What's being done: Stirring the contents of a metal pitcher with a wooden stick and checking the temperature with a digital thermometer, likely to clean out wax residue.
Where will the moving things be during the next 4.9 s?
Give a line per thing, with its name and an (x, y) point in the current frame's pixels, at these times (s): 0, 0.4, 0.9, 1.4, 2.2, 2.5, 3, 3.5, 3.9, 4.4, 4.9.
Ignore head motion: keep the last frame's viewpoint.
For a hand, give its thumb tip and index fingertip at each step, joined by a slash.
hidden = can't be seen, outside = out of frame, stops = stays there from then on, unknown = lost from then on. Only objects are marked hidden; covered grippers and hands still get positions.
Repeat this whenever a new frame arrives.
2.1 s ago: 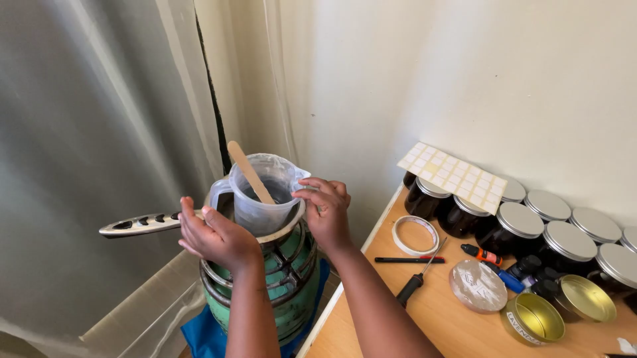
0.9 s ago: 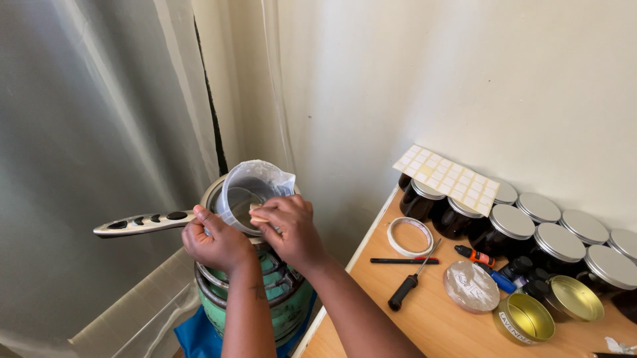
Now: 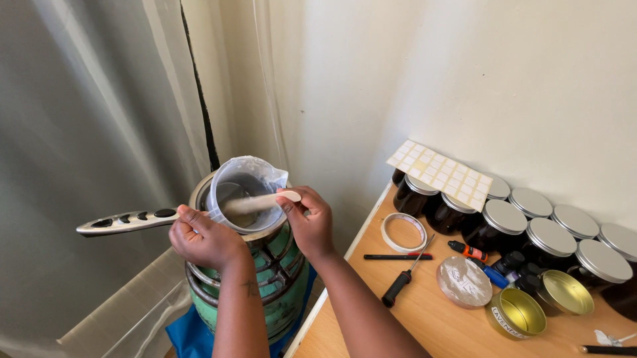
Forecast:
right hand: (276, 197)/(277, 193) (270, 201)/(270, 196) (270, 204)/(270, 200) (270, 206)/(268, 202) (270, 205)/(268, 199) (269, 206)/(265, 202) (276, 202)/(276, 201) (273, 202)/(271, 198) stops

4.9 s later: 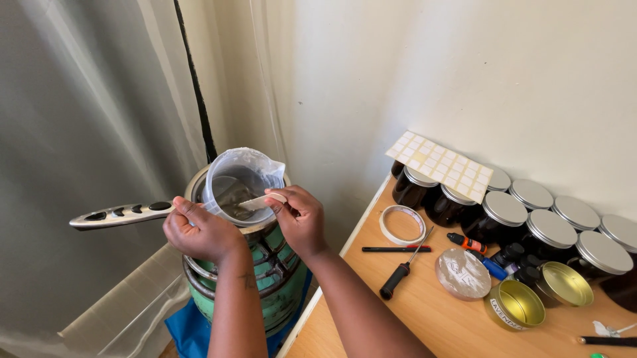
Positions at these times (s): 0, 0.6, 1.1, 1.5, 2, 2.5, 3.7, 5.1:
translucent plastic measuring jug: (243, 187) (243, 188) (243, 187) (243, 188) (244, 188) (243, 188) (243, 188) (228, 184)

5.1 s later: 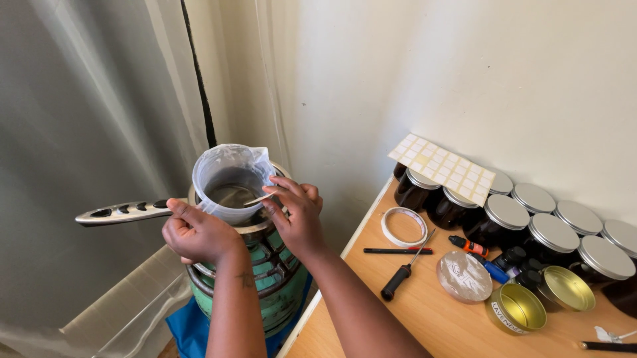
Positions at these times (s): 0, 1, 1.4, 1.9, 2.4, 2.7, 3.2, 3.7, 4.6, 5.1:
translucent plastic measuring jug: (233, 183) (237, 187) (239, 191) (233, 191) (230, 190) (237, 191) (241, 182) (247, 183) (247, 185) (238, 184)
flat wooden stirring stick: (258, 200) (262, 205) (252, 200) (244, 197) (233, 195) (250, 197) (251, 198) (262, 202) (273, 195) (265, 195)
left hand: (169, 203)/(196, 214) (176, 197)/(196, 217) (172, 200)/(193, 220) (168, 202)/(185, 222) (173, 197)/(185, 217) (185, 188)/(190, 209) (184, 191)/(204, 210) (181, 192)/(209, 207) (205, 198)/(207, 212) (198, 214)/(201, 222)
right hand: (264, 201)/(264, 191) (265, 208)/(271, 201) (261, 204)/(269, 196) (253, 201)/(261, 191) (246, 193)/(252, 185) (258, 201)/(264, 194) (259, 208)/(268, 193) (261, 207)/(264, 199) (287, 192)/(288, 194) (281, 200)/(279, 188)

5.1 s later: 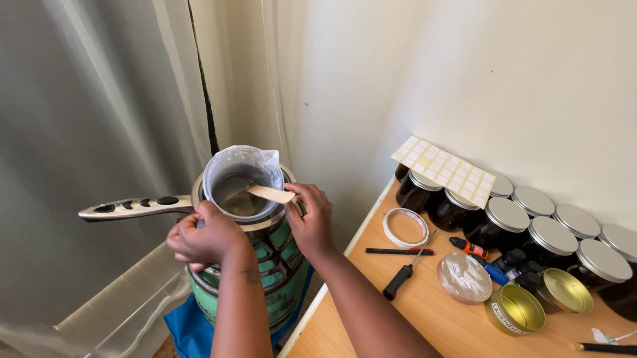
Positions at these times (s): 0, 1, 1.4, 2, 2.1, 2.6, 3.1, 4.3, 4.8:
translucent plastic measuring jug: (243, 183) (240, 182) (253, 189) (259, 177) (260, 175) (255, 179) (255, 184) (245, 186) (251, 185)
flat wooden stirring stick: (271, 194) (262, 203) (283, 194) (284, 187) (284, 184) (279, 185) (290, 181) (279, 195) (271, 195)
left hand: (203, 212)/(205, 220) (194, 205)/(201, 217) (212, 212)/(212, 211) (228, 189)/(225, 191) (232, 182)/(226, 189) (235, 177)/(225, 173) (231, 162)/(233, 164) (194, 196)/(211, 213) (202, 182)/(215, 202)
right hand: (286, 199)/(285, 187) (271, 213)/(264, 201) (289, 193)/(293, 185) (295, 193)/(302, 177) (295, 194)/(301, 178) (290, 194)/(306, 172) (291, 193)/(299, 173) (281, 201)/(282, 186) (288, 197)/(281, 184)

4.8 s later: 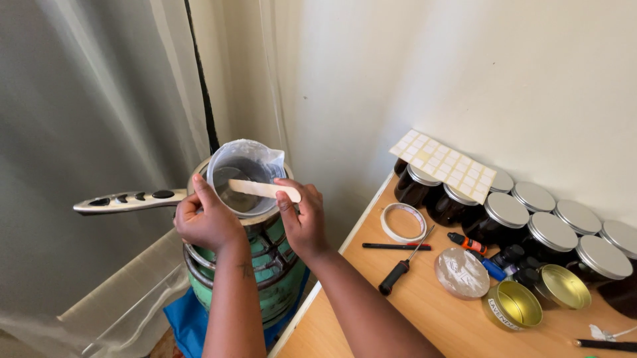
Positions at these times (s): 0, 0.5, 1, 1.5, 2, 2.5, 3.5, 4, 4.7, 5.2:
flat wooden stirring stick: (264, 190) (258, 204) (259, 197) (265, 195) (269, 195) (265, 196) (272, 195) stops
right hand: (281, 192)/(274, 179) (270, 203)/(262, 192) (274, 200)/(265, 189) (278, 196)/(274, 186) stops

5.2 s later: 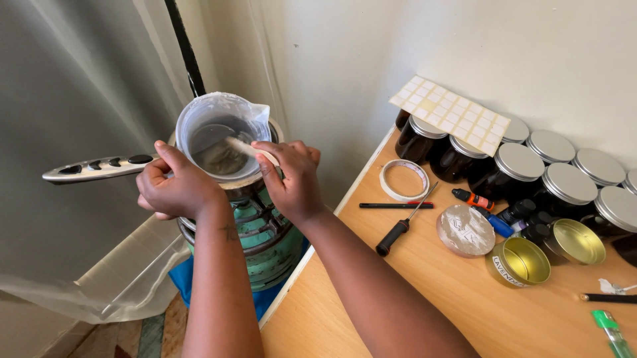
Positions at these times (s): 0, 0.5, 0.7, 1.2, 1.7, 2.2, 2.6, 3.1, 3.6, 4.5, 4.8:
translucent plastic measuring jug: (223, 136) (210, 134) (209, 134) (207, 134) (220, 137) (222, 136) stops
flat wooden stirring stick: (252, 151) (246, 150) (237, 163) (234, 163) (243, 168) (243, 167) (246, 156) (247, 148) (253, 147) (256, 150) (257, 151)
left hand: (158, 146)/(176, 167) (146, 153)/(169, 172) (149, 155)/(171, 174) (152, 156)/(171, 174) (161, 150)/(183, 166) (160, 148)/(182, 164) (166, 146)/(188, 165) (168, 144)/(188, 164) (164, 142)/(185, 164) (186, 136)/(188, 143) (186, 134)/(188, 142)
right hand: (260, 156)/(252, 144) (245, 165)/(253, 135) (246, 166)/(243, 145) (247, 165)/(240, 149) (238, 176)/(238, 147) (239, 171)/(240, 164) (258, 154)/(260, 151) (260, 154)/(259, 148) (267, 150)/(267, 144) (269, 151)/(270, 146) (269, 148)/(269, 141)

